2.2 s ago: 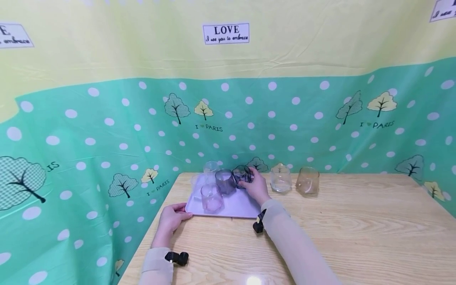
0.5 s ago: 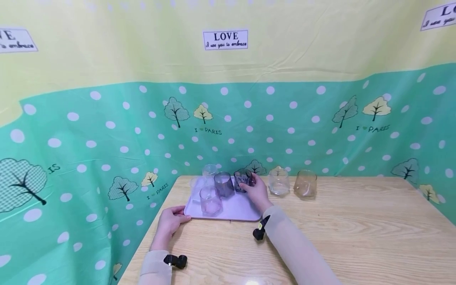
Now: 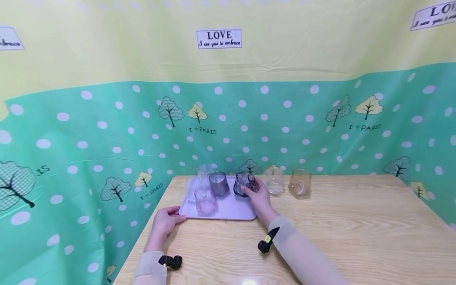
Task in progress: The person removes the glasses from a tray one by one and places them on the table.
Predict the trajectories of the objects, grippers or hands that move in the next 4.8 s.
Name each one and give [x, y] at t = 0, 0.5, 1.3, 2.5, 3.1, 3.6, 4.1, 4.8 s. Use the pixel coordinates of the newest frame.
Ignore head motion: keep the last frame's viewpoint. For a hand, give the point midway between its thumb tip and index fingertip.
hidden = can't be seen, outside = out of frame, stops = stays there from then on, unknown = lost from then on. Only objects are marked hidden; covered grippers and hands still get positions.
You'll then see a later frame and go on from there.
dark smoky wavy glass: [244, 184] [258, 195] [324, 203] [329, 186] [327, 186] stops
right hand: [246, 183] [261, 194] [330, 202] [335, 185] [332, 185] stops

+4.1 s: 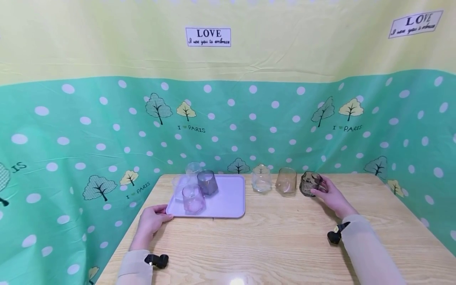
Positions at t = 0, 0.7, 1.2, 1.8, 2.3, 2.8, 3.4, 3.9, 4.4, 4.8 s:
right hand: [315, 184] [316, 185] [316, 185] [316, 184] [319, 183] [324, 181] [333, 181] [324, 182] [290, 185] [257, 190]

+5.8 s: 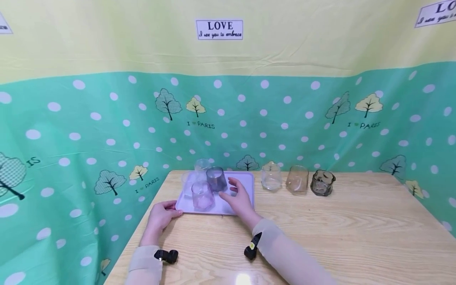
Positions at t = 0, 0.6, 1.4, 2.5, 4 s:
right hand: [221, 187] [202, 194] [200, 193] [201, 195] [210, 192]

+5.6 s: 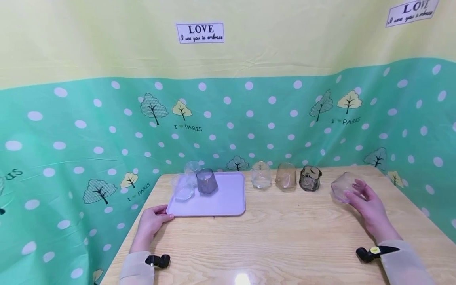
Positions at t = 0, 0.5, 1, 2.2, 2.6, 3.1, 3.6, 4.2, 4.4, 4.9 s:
pink tinted glass: [344, 187] [343, 179] [337, 179] stops
right hand: [350, 187] [349, 176] [343, 175] [349, 175] [336, 168] [264, 175] [217, 184] [206, 180] stops

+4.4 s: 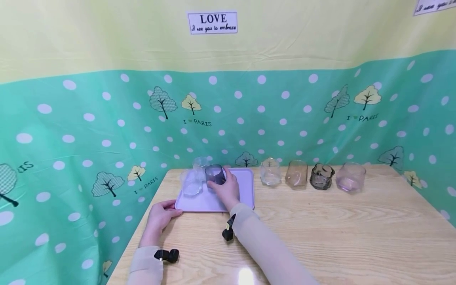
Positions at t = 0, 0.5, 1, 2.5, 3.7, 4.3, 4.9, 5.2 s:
gray faceted glass: [215, 177] [214, 177] [216, 178] [254, 191] [274, 192] stops
right hand: [213, 175] [212, 177] [213, 177] [254, 190] [276, 190] stops

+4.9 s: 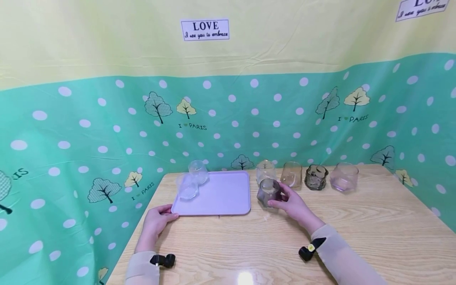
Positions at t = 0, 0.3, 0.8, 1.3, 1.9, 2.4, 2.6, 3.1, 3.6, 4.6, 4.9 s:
right hand: [271, 194] [271, 194] [271, 193] [272, 187] [266, 182] [205, 190] [195, 189] [187, 185] [187, 185] [187, 188] [186, 190]

